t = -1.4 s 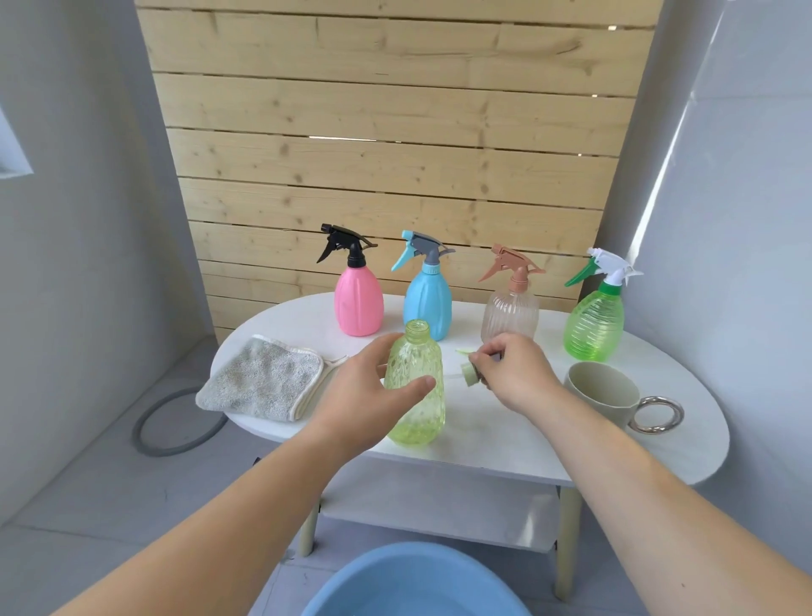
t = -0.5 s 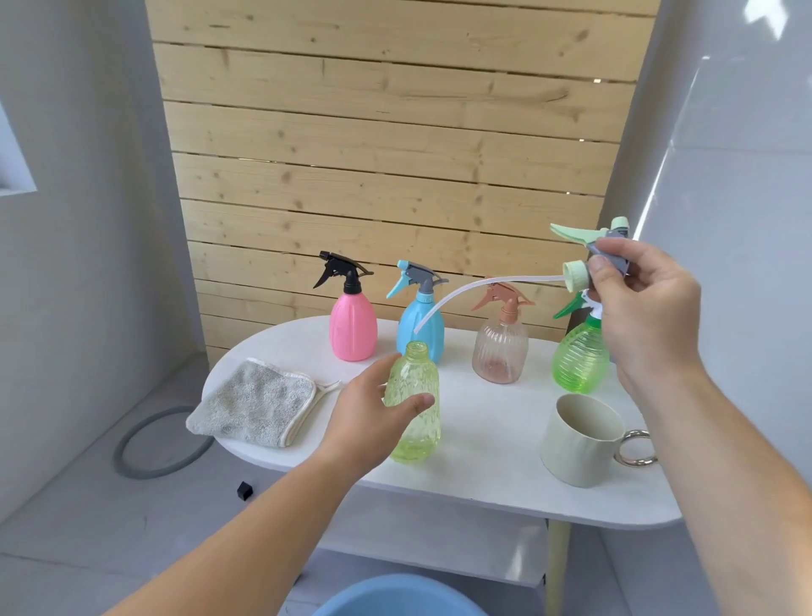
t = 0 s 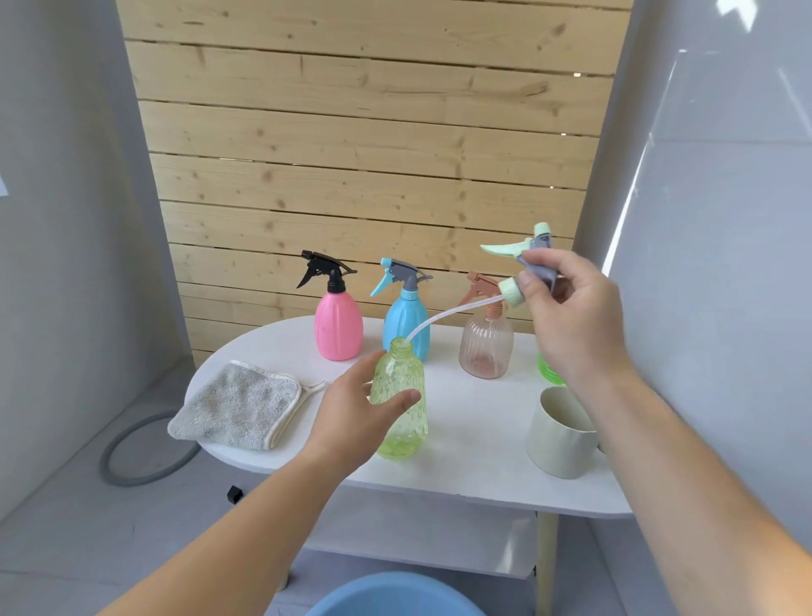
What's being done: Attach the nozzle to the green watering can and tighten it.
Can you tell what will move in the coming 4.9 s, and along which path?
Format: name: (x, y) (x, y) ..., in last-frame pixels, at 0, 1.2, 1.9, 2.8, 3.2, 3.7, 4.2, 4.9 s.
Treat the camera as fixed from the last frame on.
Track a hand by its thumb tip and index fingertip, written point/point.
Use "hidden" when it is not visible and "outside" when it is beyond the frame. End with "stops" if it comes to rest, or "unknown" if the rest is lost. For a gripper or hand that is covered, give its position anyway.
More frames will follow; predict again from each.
yellow-green translucent bottle: (400, 401) (417, 397) (419, 397) (425, 398) (426, 399) (427, 399) (427, 401) (305, 315)
gray and pale green spray nozzle: (535, 260) (408, 314) (410, 310) (416, 312) (419, 313) (419, 313) (421, 315) (301, 228)
left hand: (413, 392)/(401, 353) (427, 395)/(410, 350) (421, 406)/(408, 354) (436, 407)/(416, 360) (441, 407)/(415, 358) (444, 404)/(413, 358) (435, 426)/(422, 373) (311, 328)/(307, 288)
right hand: (522, 275)/(519, 255) (416, 341)/(404, 287) (418, 344)/(409, 286) (416, 345)/(416, 286) (414, 347)/(417, 289) (419, 344)/(421, 288) (433, 372)/(431, 375) (320, 304)/(327, 282)

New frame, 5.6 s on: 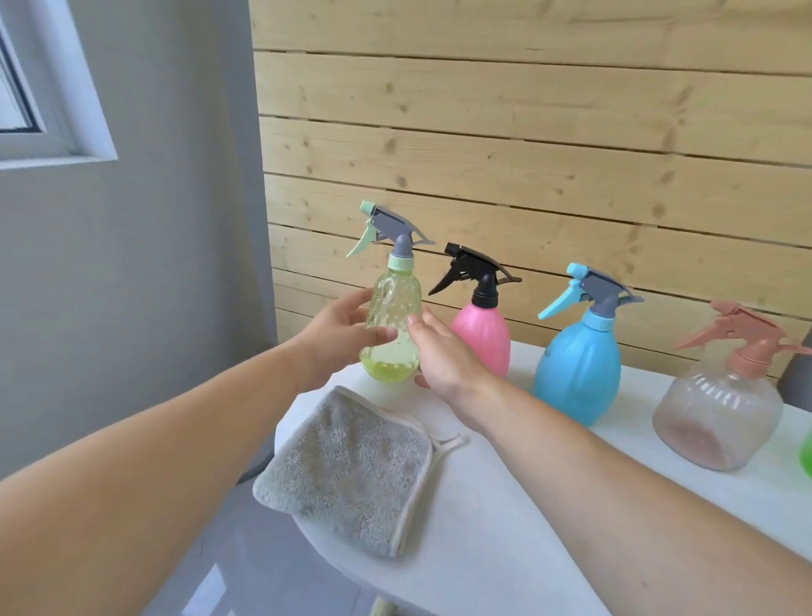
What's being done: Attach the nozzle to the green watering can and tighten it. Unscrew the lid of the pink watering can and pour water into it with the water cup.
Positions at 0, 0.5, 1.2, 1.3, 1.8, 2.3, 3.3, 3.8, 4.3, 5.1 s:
pink bottle: (482, 340) (482, 340) (479, 351) (478, 351) (501, 375) outside outside outside outside outside
black spray nozzle: (475, 267) (475, 267) (475, 268) (474, 268) (510, 250) outside outside outside outside outside
left hand: (405, 333)/(385, 291) (395, 339)/(392, 298) (470, 329)/(457, 309) (474, 344)/(461, 323) (546, 407)/(489, 328) unknown
right hand: (405, 309)/(407, 299) (409, 318)/(416, 306) (506, 323)/(496, 321) (506, 323)/(488, 321) (568, 335)/(526, 356) outside outside outside outside outside

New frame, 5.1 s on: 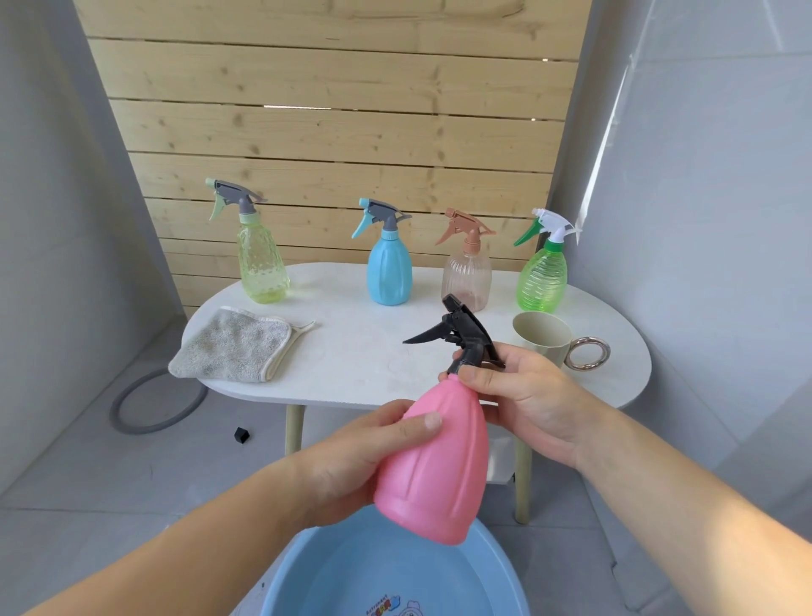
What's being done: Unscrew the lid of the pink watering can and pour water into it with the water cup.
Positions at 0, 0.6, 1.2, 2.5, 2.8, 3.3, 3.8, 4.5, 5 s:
pink bottle: (435, 460) (396, 448) (388, 475) (464, 468) (444, 482) (358, 600) outside outside outside
black spray nozzle: (463, 330) (529, 249) (437, 337) (433, 346) stops
cream mug with metal ring handle: (540, 339) (540, 339) (540, 339) (540, 339) (517, 364) (423, 489) (404, 569) (403, 565) (400, 572)
left hand: (453, 428)/(451, 417) (404, 425)/(402, 415) (404, 458)/(399, 425) (482, 459)/(468, 421) (462, 477)/(451, 432) (382, 592)/(384, 539) outside/(363, 610) outside outside/(348, 612)
right hand: (458, 372)/(447, 357) (495, 277)/(511, 275) (425, 336)/(430, 353) (584, 353)/(589, 366) (560, 372)/(563, 386) (461, 478)/(466, 510) (426, 580)/(442, 599) (431, 592)/(448, 612) (425, 593)/(453, 608)

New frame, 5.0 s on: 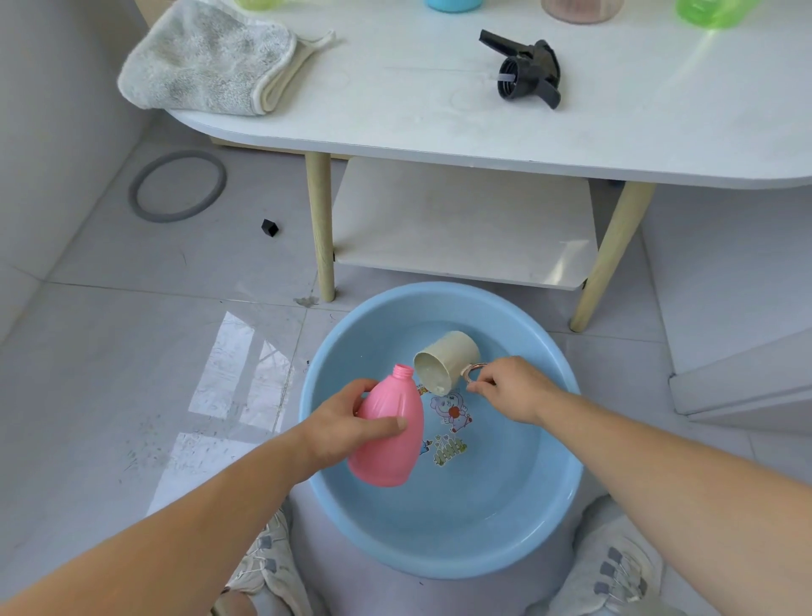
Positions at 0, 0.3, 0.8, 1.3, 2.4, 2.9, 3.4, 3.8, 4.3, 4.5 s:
pink bottle: (388, 428) (391, 422) (399, 401) (414, 384) (412, 382) (413, 377) (411, 376) stops
cream mug with metal ring handle: (445, 362) (435, 349) (461, 294) (467, 273) (472, 252) (472, 242) (468, 235) (465, 228) (446, 236) (449, 246)
left hand: (404, 425)/(391, 391) (410, 429)/(392, 380) (422, 426)/(402, 355) (438, 406)/(413, 332) (438, 407)/(412, 332) (438, 398)/(413, 330) (440, 400)/(412, 331) (440, 398)/(412, 324) (437, 388)/(409, 325) (435, 391)/(406, 328)
right hand: (471, 382)/(501, 397) (473, 353)/(477, 379) (531, 300)/(526, 334) (544, 281)/(541, 320) (548, 271)/(547, 293) (549, 267)/(553, 294) (542, 274)/(555, 293) (547, 274)/(556, 287) (527, 290)/(548, 290) (517, 297)/(535, 308)

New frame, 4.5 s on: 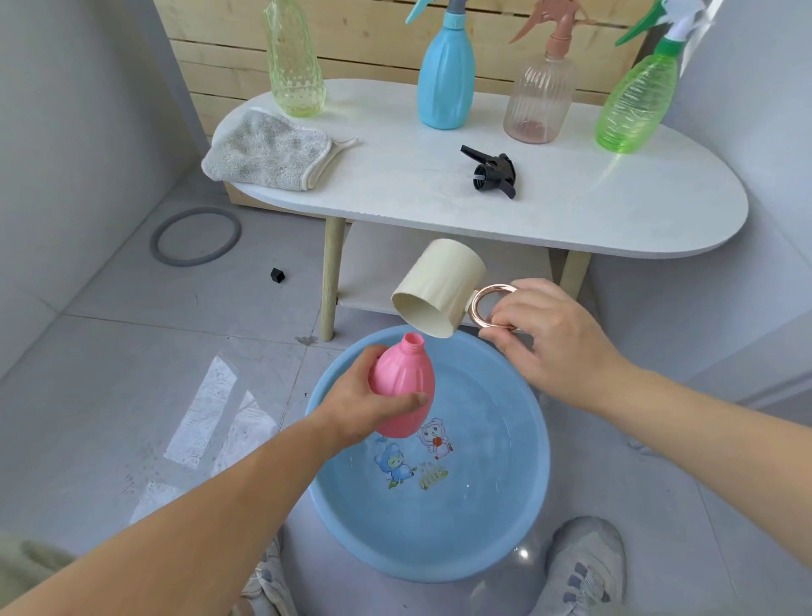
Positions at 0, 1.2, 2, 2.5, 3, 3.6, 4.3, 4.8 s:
pink bottle: (402, 387) (386, 423) (385, 410) (404, 391) (407, 382) stops
cream mug with metal ring handle: (438, 287) (426, 380) (425, 360) (443, 298) (446, 290) (446, 290) (448, 285) (445, 282)
left hand: (425, 397)/(403, 352) (404, 432)/(384, 398) (404, 423)/(384, 379) (426, 406)/(403, 358) (429, 396)/(406, 347) (427, 392)/(401, 345) stops
right hand: (485, 322)/(499, 332) (447, 403)/(458, 415) (460, 361)/(461, 382) (499, 302)/(495, 331) (502, 292)/(501, 326) (502, 294)/(504, 324) (502, 293)/(502, 316) (496, 296)/(496, 314)

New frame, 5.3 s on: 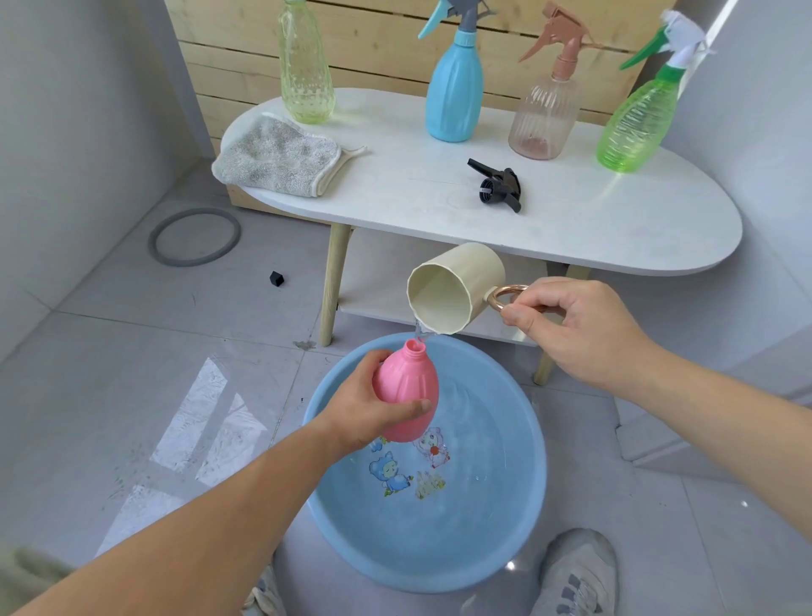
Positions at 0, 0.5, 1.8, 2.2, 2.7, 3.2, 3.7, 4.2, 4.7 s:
pink bottle: (406, 391) (407, 393) (405, 395) (402, 405) (398, 420) (395, 419) (387, 419) (399, 401) (401, 395)
cream mug with metal ring handle: (454, 288) (454, 284) (434, 295) (447, 366) (433, 386) (424, 393) (424, 365) (436, 315) (441, 312)
left hand: (428, 404)/(403, 357) (427, 407)/(403, 359) (429, 407)/(403, 360) (424, 420)/(400, 375) (416, 434)/(398, 393) (413, 434)/(395, 394) (406, 432)/(386, 389) (418, 416)/(397, 368) (421, 412)/(398, 358)
right hand: (504, 311)/(508, 327) (505, 314)/(509, 327) (483, 330)/(497, 343) (468, 375)/(484, 395) (454, 404)/(476, 415) (445, 417)/(466, 426) (456, 370)/(456, 391) (487, 321)/(484, 348) (494, 318)/(490, 340)

